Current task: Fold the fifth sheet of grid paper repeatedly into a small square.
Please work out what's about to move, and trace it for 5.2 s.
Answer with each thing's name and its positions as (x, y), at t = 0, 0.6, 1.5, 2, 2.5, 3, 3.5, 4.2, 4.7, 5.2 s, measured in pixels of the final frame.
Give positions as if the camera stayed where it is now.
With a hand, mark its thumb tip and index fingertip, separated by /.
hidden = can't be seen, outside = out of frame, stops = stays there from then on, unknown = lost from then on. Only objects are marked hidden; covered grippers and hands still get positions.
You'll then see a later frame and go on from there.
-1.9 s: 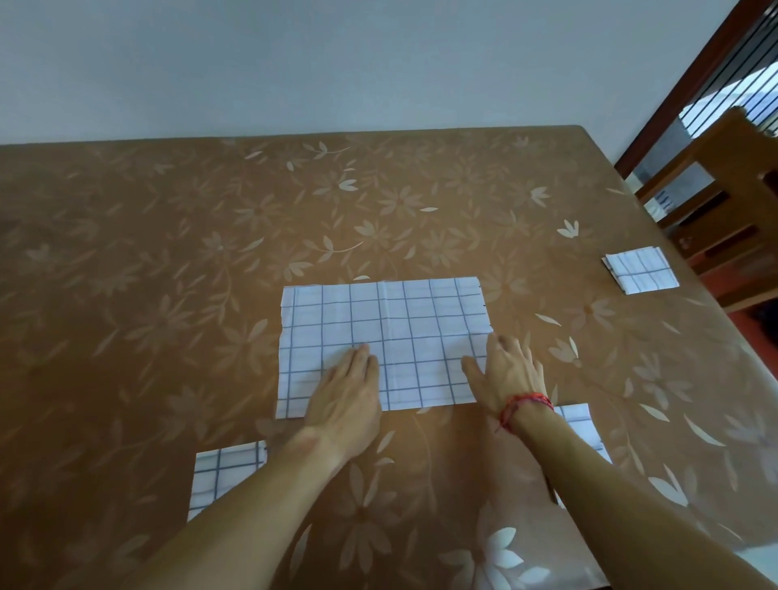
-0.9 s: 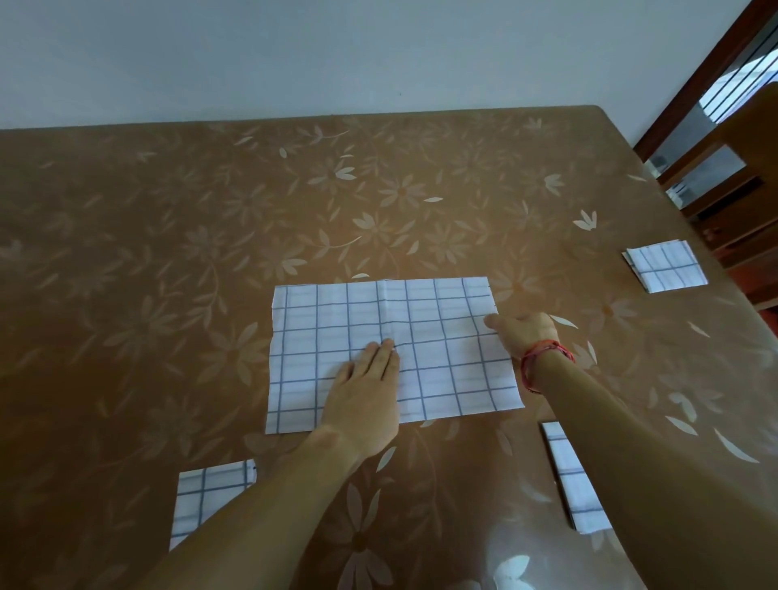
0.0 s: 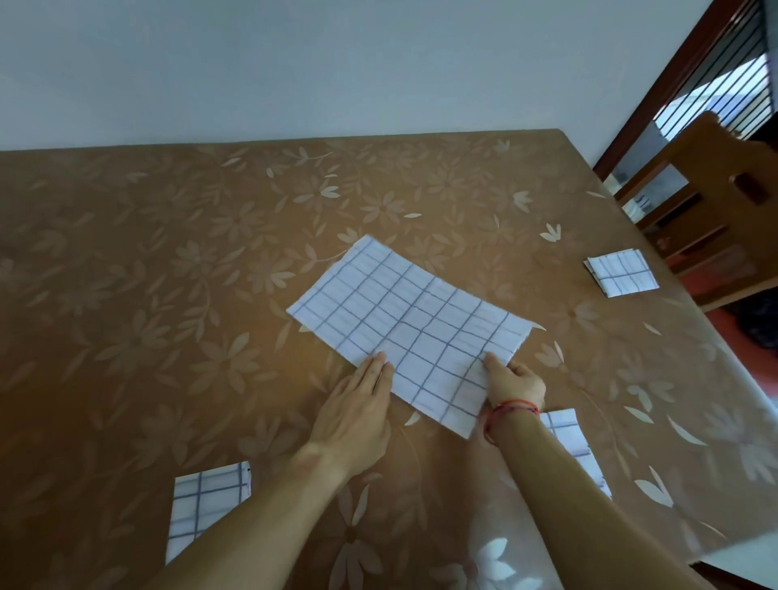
white grid-patterned paper sheet: (408, 331) (384, 369) (369, 420) (369, 393) (366, 383) stops
left hand: (385, 403)/(388, 349) (333, 455)/(359, 395) (290, 509)/(306, 503) (290, 393)/(282, 428) (298, 416)/(295, 381) (299, 405)/(297, 376) (340, 486)/(342, 447) (327, 488)/(329, 450) (311, 477)/(317, 423) (320, 480)/(319, 424)
right hand: (487, 355)/(487, 366) (440, 475)/(438, 453) (507, 498)/(507, 483) (447, 445)/(469, 453) (432, 395)/(438, 394) (437, 388)/(445, 377) (363, 473)/(372, 429) (333, 496)/(344, 442) (373, 481)/(393, 420) (414, 481)/(434, 420)

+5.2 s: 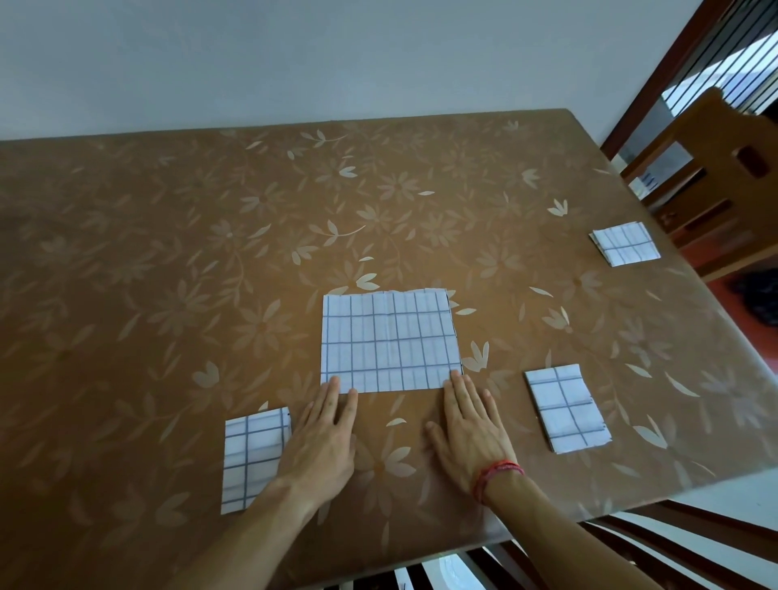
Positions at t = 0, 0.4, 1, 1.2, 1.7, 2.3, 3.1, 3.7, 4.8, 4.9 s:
white grid-patterned paper sheet: (389, 339) (389, 339) (392, 339) (391, 338) (393, 339) (417, 344) (403, 364) (392, 377) (378, 360) (381, 361)
left hand: (352, 421)/(350, 374) (356, 419)/(351, 373) (354, 421)/(349, 375) (355, 419)/(349, 374) (358, 418)/(352, 371) (398, 420)/(391, 365) (378, 419)/(388, 367) (355, 425)/(379, 388) (333, 388)/(319, 340) (330, 385)/(320, 342)
right hand: (436, 419)/(451, 373) (439, 347)/(451, 351) (434, 315)/(443, 324) (430, 316)/(443, 324) (439, 330)/(444, 329) (457, 363)/(460, 365) (471, 431)/(493, 374) (457, 414)/(452, 396) (427, 351)/(444, 317) (425, 355)/(437, 320)

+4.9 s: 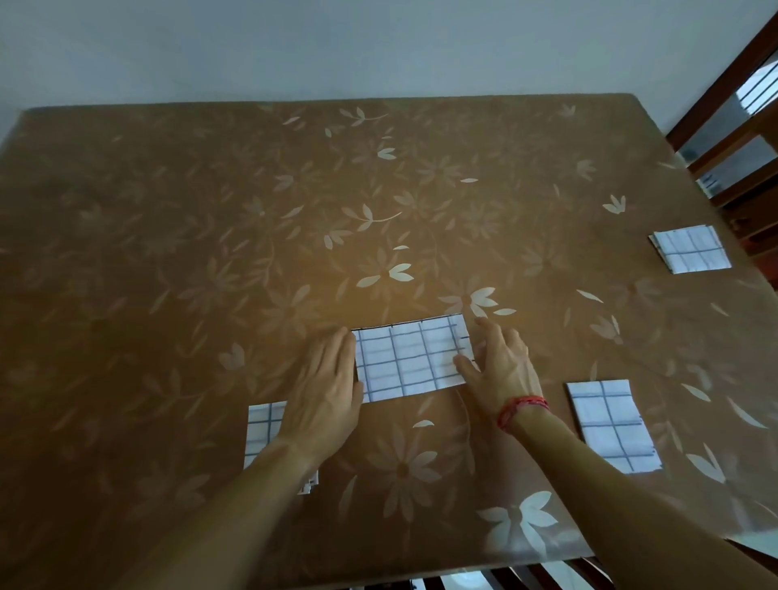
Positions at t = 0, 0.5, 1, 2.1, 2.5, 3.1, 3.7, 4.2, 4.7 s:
white grid-patterned paper sheet: (411, 358) (410, 358) (410, 358) (410, 358) (410, 358) (410, 358) (426, 361) (440, 370) (440, 391)
left hand: (357, 380)/(349, 333) (367, 377)/(364, 331) (369, 382)/(358, 332) (365, 382)/(359, 330) (367, 381)/(359, 330) (366, 382)/(358, 330) (380, 377)/(380, 323) (418, 427)/(418, 373) (395, 455)/(408, 409)
right hand: (460, 356)/(475, 319) (370, 377)/(371, 343) (387, 380)/(396, 335) (442, 365)/(434, 306) unknown

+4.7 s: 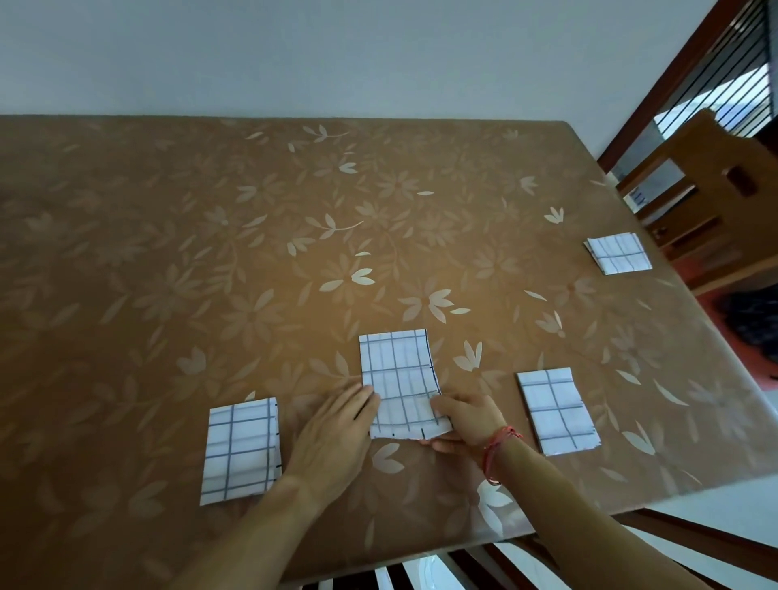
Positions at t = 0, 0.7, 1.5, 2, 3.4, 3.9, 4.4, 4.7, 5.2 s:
white grid-patterned paper sheet: (401, 384) (397, 383) (394, 362) (392, 363) (392, 363) (392, 363) (392, 366) (387, 355) (340, 318)
left hand: (359, 450)/(370, 405) (364, 412)/(370, 394) (362, 374)/(361, 355) (361, 373)/(360, 345) (362, 365)/(366, 329) (358, 360)/(364, 340) (364, 350)/(369, 342) (376, 342)/(374, 330) (291, 330)/(289, 321)
right hand: (434, 404)/(427, 407) (430, 424)/(424, 387) (420, 369)/(424, 352) (411, 379)/(414, 347) (416, 373)/(412, 336) unknown

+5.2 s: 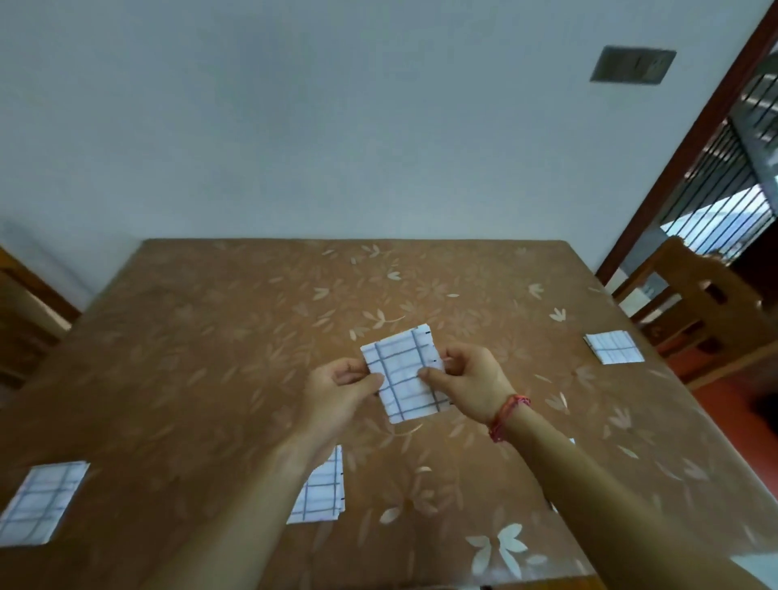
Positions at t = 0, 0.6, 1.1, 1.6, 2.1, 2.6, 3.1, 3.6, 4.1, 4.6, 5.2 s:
white grid-patterned paper sheet: (406, 373) (270, 395) outside outside hidden hidden outside outside outside (10, 263) (115, 258)
left hand: (380, 378)/(380, 373) (234, 394)/(235, 392) outside outside unknown
right hand: (422, 373)/(429, 376) (308, 379)/(302, 379) outside outside unknown

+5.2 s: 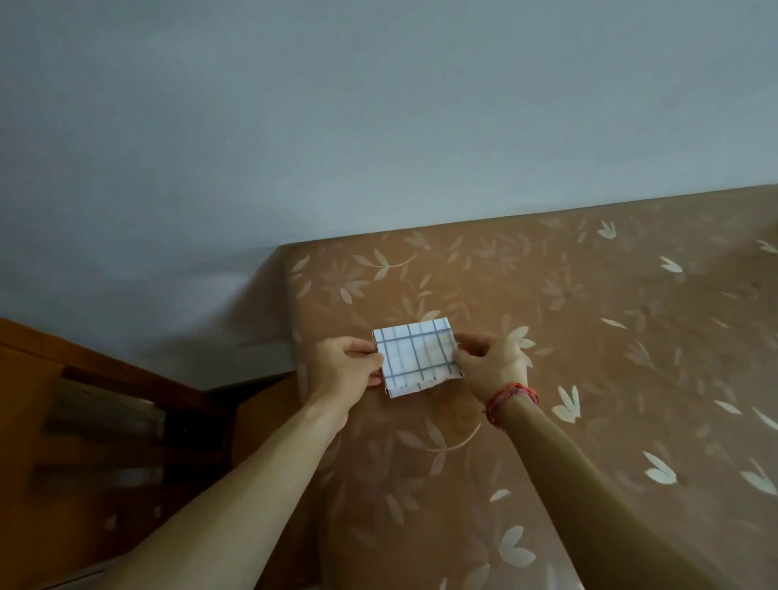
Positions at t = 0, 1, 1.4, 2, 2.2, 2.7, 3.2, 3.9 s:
white grid-patterned paper sheet: (417, 356) (401, 345) (401, 343) (401, 343) (401, 343) (401, 343) (400, 346) (398, 350)
left hand: (378, 358)/(374, 350) (366, 328)/(367, 320) (382, 359)/(387, 324) (379, 363)/(382, 329) (379, 362)/(383, 326) (370, 344)/(389, 349) (366, 336)/(375, 330) (366, 340)/(377, 335)
right hand: (458, 347)/(446, 332) (442, 340)/(436, 317) (389, 360)/(381, 320) (414, 356)/(427, 323) (420, 379)/(436, 344) (429, 342)/(420, 343) (447, 308)/(431, 327) (450, 305)/(435, 324)

